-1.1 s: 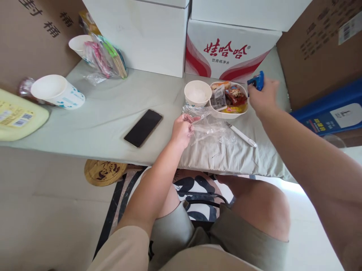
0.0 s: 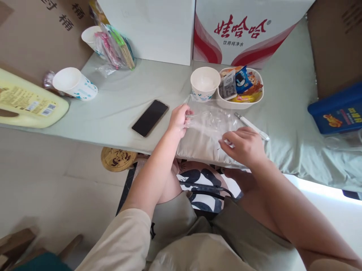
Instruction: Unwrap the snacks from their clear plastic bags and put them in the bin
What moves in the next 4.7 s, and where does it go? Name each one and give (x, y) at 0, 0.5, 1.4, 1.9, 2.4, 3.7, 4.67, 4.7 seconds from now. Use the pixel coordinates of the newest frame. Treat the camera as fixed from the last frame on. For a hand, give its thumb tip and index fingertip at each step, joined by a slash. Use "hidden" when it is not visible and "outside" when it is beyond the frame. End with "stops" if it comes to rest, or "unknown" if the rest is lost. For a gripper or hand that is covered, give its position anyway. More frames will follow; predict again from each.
clear plastic bag: (209, 126) (212, 125) (214, 126) (218, 122) (216, 124) stops
left hand: (190, 109)/(187, 110) (188, 110)/(186, 113) (204, 154)/(204, 145) (192, 134)/(189, 126) (185, 118)/(184, 119) (189, 123)/(191, 115) (188, 127)/(190, 115) (188, 127)/(189, 115)
right hand: (221, 139)/(224, 143) (241, 131)/(245, 113) (240, 137)/(238, 136) (241, 133)/(241, 136) (247, 123)/(242, 131) (248, 129)/(241, 127) (241, 132)/(245, 116) (241, 132)/(246, 115)

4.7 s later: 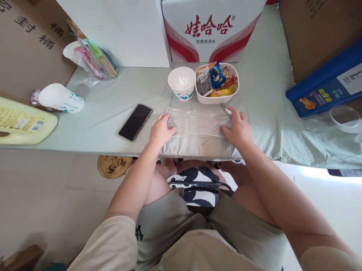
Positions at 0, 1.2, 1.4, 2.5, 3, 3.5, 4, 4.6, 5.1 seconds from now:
clear plastic bag: (198, 121) (196, 121) (198, 120) (199, 132) (202, 151) (202, 135) (201, 131) (197, 136) (198, 135)
left hand: (173, 127)/(173, 116) (173, 126)/(172, 110) (173, 126)/(172, 110) (170, 125)/(174, 113) (186, 126)/(185, 112) (198, 125)/(199, 119) (189, 117)/(192, 115) (196, 125)/(196, 117) (198, 129)/(199, 116)
right hand: (223, 126)/(226, 109) (213, 135)/(212, 129) (231, 123)/(234, 118) (228, 123)/(227, 125) (195, 138)/(190, 129) (202, 118)/(200, 117) (202, 114)/(203, 112) (200, 116)/(199, 120) (210, 104)/(203, 114)

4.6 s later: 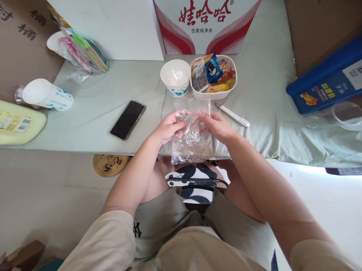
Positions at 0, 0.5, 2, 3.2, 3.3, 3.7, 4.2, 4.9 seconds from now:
clear plastic bag: (192, 135) (193, 134) (193, 127) (192, 122) (195, 121) (192, 114) (196, 113) (192, 115)
left hand: (190, 123)/(191, 115) (192, 128)/(194, 114) (171, 100)/(172, 117) (191, 120)/(187, 107) (190, 119)/(188, 111) (190, 114)/(188, 106) (191, 116)/(191, 112) (188, 108)/(184, 113)
right hand: (193, 114)/(193, 118) (204, 101)/(198, 112) (216, 100)/(208, 121) (204, 111)/(203, 102) (207, 106)/(208, 96) (199, 115)/(201, 117) (194, 112)/(198, 110) (196, 116)/(197, 113)

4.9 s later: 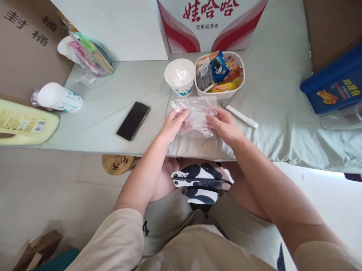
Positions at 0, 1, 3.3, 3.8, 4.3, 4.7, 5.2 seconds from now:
clear plastic bag: (196, 116) (198, 115) hidden (178, 80) stops
green and yellow snack packs: (99, 56) (99, 56) (99, 56) (99, 56) (86, 50) (99, 63) (154, 86)
clear plastic bag: hidden hidden hidden hidden hidden (96, 60) (152, 82)
left hand: (192, 108)/(189, 113) (188, 106)/(184, 109) (194, 71)/(185, 69) (107, 77)/(92, 67) (109, 64)/(95, 53) (104, 75)/(98, 64) (141, 92)/(129, 84)
right hand: (201, 117)/(202, 114) (207, 112)/(210, 110) (174, 119)/(171, 120) (167, 127)/(167, 129) (167, 128)/(167, 130) (169, 127)/(167, 129) (177, 113)/(179, 101)

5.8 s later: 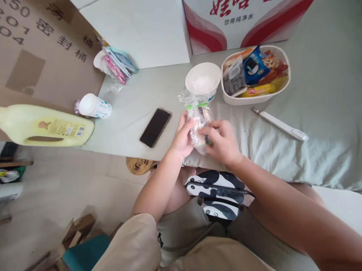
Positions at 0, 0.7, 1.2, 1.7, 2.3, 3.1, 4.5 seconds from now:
green and yellow snack packs: (200, 123) (190, 127) (196, 124) (207, 135) (209, 129) (201, 115) (208, 111)
clear plastic bag: (197, 118) (190, 122) (197, 121) (208, 129) (210, 124) (203, 114) (212, 111)
white utility knife: (281, 124) (281, 124) (281, 124) (281, 124) (281, 124) (281, 124) (222, 128)
left hand: (194, 117)/(193, 113) (198, 118)/(198, 115) (207, 122)/(197, 114) (213, 135)/(212, 122) (215, 139)/(206, 105) (202, 119)/(199, 117) (212, 115)/(201, 98)
right hand: (206, 138)/(198, 132) (197, 150)/(192, 137) (205, 136)/(204, 136) (205, 144)/(210, 110) (209, 135)/(211, 113) (226, 123)/(216, 119) (222, 137)/(217, 132)

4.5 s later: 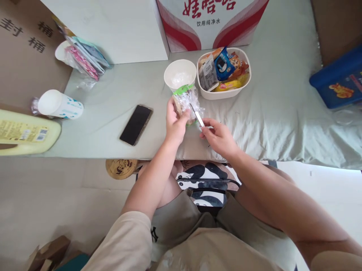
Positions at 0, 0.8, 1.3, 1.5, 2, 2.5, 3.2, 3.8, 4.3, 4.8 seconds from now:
green and yellow snack packs: (186, 104) (196, 116) (184, 120) (187, 122) (191, 123) (190, 125) (195, 128) (235, 95) (263, 78) (230, 56)
clear plastic bag: (189, 105) (199, 116) (184, 119) (187, 118) (187, 117) (185, 119) (180, 119) (189, 122) (192, 122) (195, 121)
white utility knife: (199, 119) (226, 111) stops
left hand: (189, 107)/(179, 93) (203, 123)/(189, 103) (182, 118)/(169, 105) (168, 111)/(162, 105) (172, 118)/(172, 111) (167, 111)/(168, 116) (169, 106)/(163, 121) (154, 108)/(150, 118) (160, 109)/(156, 117) (163, 111)/(158, 118)
right hand: (200, 128)/(196, 124) (225, 116)/(221, 108) (197, 128)/(194, 124) (214, 114)/(210, 112) (208, 122)/(204, 115) (202, 138)/(203, 141) (197, 135)/(189, 119) (233, 99)/(237, 82) (267, 80)/(276, 60) (228, 70)/(234, 51)

